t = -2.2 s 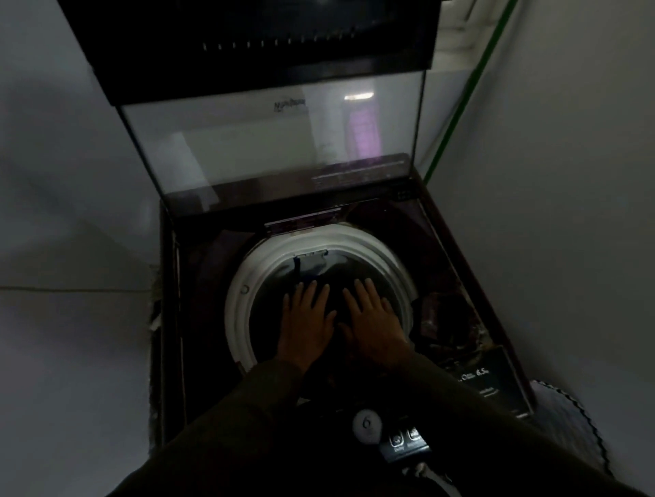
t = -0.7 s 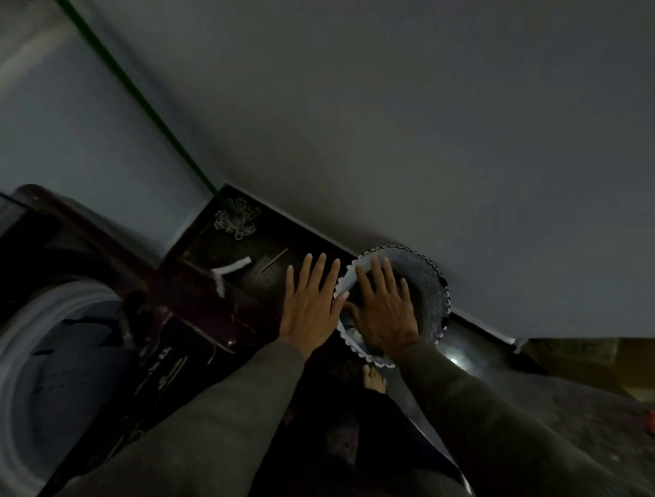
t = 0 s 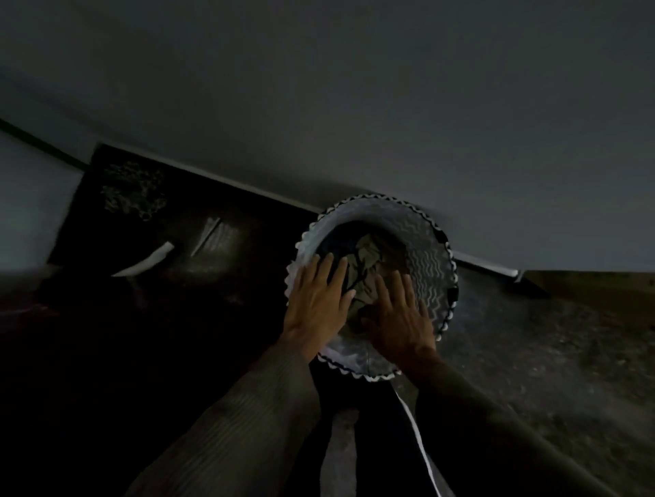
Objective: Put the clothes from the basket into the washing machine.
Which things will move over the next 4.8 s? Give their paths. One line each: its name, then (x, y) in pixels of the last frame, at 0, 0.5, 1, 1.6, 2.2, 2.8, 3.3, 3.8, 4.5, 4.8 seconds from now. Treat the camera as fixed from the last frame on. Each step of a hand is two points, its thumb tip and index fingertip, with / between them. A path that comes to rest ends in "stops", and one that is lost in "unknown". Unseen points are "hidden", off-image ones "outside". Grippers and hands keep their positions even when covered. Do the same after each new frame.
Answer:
beige garment with black print: (363, 262) (363, 262) (367, 253) (346, 289) (160, 409) hidden hidden outside hidden hidden
left hand: (354, 287)/(341, 258) (356, 270)/(349, 250) (355, 273)/(348, 262) (323, 254)/(341, 254) (271, 287)/(244, 252) unknown

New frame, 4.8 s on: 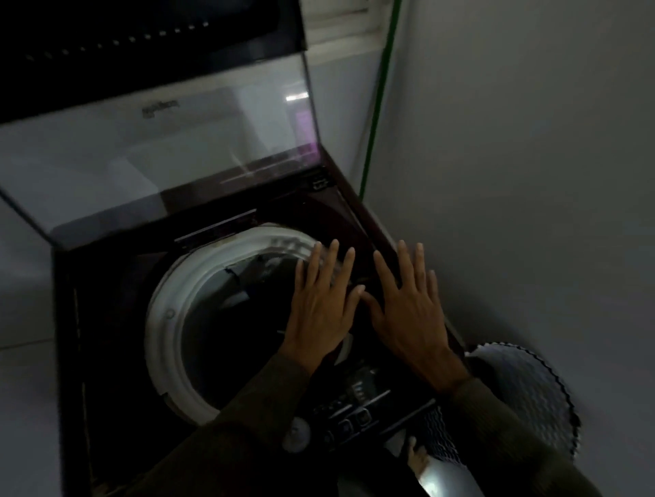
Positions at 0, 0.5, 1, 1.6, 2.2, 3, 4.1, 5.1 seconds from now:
navy striped shirt: (497, 370) (497, 370) (497, 370) (497, 370) (476, 374) (512, 377) (565, 402) outside
left hand: (360, 286)/(349, 250) (543, 338)/(529, 298) (518, 410)/(512, 379) (479, 378)/(470, 361) (446, 380)/(442, 368) (484, 362)/(479, 361) (535, 425)/(542, 398) (527, 307)/(558, 319)
right hand: (365, 289)/(381, 252) (523, 358)/(530, 326) (502, 430)/(518, 404) (475, 405)/(491, 386) (448, 380)/(463, 363) (501, 387)/(514, 383) (532, 447)/(533, 402) outside

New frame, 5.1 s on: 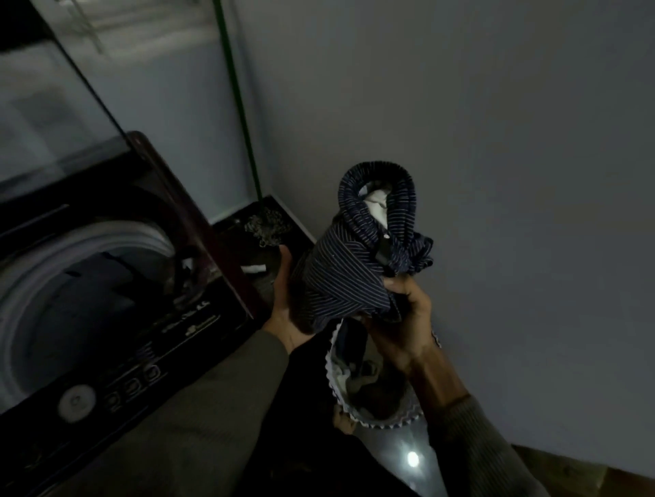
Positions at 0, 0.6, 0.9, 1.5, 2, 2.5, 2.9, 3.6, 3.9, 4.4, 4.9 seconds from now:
navy striped shirt: (360, 258) (89, 201) outside outside outside outside (83, 321) hidden hidden hidden hidden
left hand: (291, 245)/(338, 254) (92, 224)/(84, 173) outside outside outside outside/(30, 291) (90, 330)/(87, 311) (100, 305)/(91, 266) (157, 296)/(147, 252) (307, 312)/(302, 272) (363, 357)/(364, 326)
right hand: (380, 295)/(356, 268) (107, 218)/(146, 203) (45, 297)/(94, 200) (20, 224)/(10, 234) outside (8, 350)/(23, 298) (102, 328)/(108, 296) (116, 296)/(121, 257) (156, 282)/(184, 236) (311, 319)/(339, 287) (375, 391)/(392, 357)

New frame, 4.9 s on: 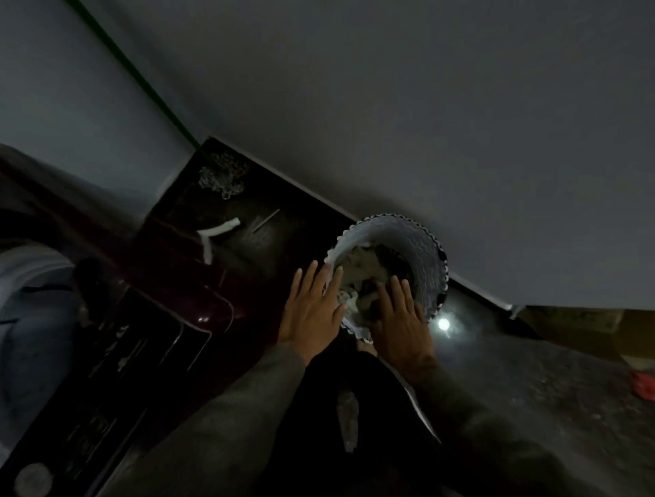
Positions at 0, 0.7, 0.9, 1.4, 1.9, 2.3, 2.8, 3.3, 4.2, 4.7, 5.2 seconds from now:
plain tan garment: (361, 268) (361, 268) (358, 267) (381, 268) (393, 274) (364, 270) (337, 279) (261, 263) outside outside outside
left hand: (345, 301)/(339, 266) (367, 275)/(361, 257) (364, 279)/(356, 262) (387, 267)/(363, 254) (391, 260)/(377, 249) (371, 268)/(370, 257) (337, 276)/(343, 267) (70, 405)/(186, 312) outside outside outside
right hand: (373, 324)/(382, 284) (373, 289)/(382, 265) (370, 281)/(377, 271) (397, 285)/(394, 265) (421, 295)/(409, 286) (392, 284)/(380, 266) (390, 299)/(382, 278) (328, 277)/(341, 258) outside outside outside

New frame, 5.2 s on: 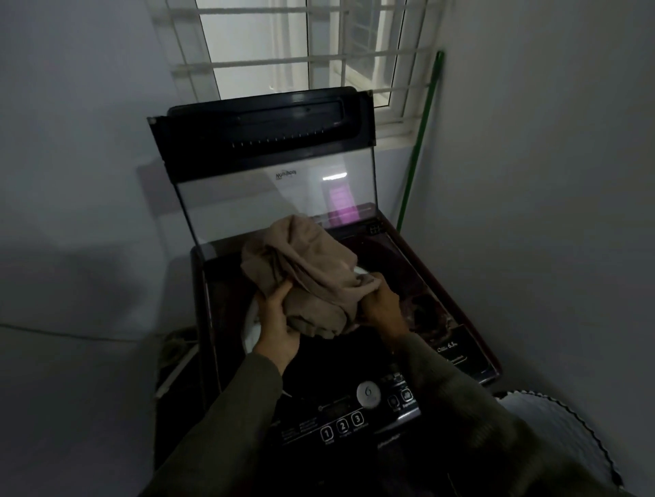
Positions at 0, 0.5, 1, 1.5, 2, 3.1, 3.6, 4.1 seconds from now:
plain tan garment: (305, 275) (305, 271) (341, 302) (330, 330) (328, 345) hidden (346, 361) hidden
left hand: (295, 271)/(291, 268) (277, 281)/(302, 280) (333, 313)/(305, 309) (324, 339)/(302, 334) (315, 348)/(300, 329) (362, 318)/(352, 290) (476, 313)/(458, 283) (603, 388)/(575, 352)
right hand: (360, 284)/(361, 284) (359, 291)/(339, 263) (349, 311)/(363, 262) (334, 341)/(347, 308) (340, 343)/(346, 321) (365, 317)/(375, 290) (481, 312)/(488, 288) (587, 391)/(601, 368)

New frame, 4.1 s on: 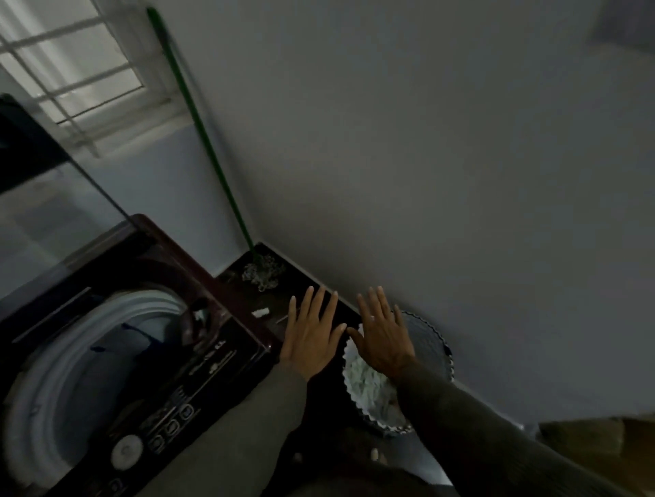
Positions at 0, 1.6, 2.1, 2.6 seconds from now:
pale green and white clothes bundle: (368, 386) hidden hidden (387, 352)

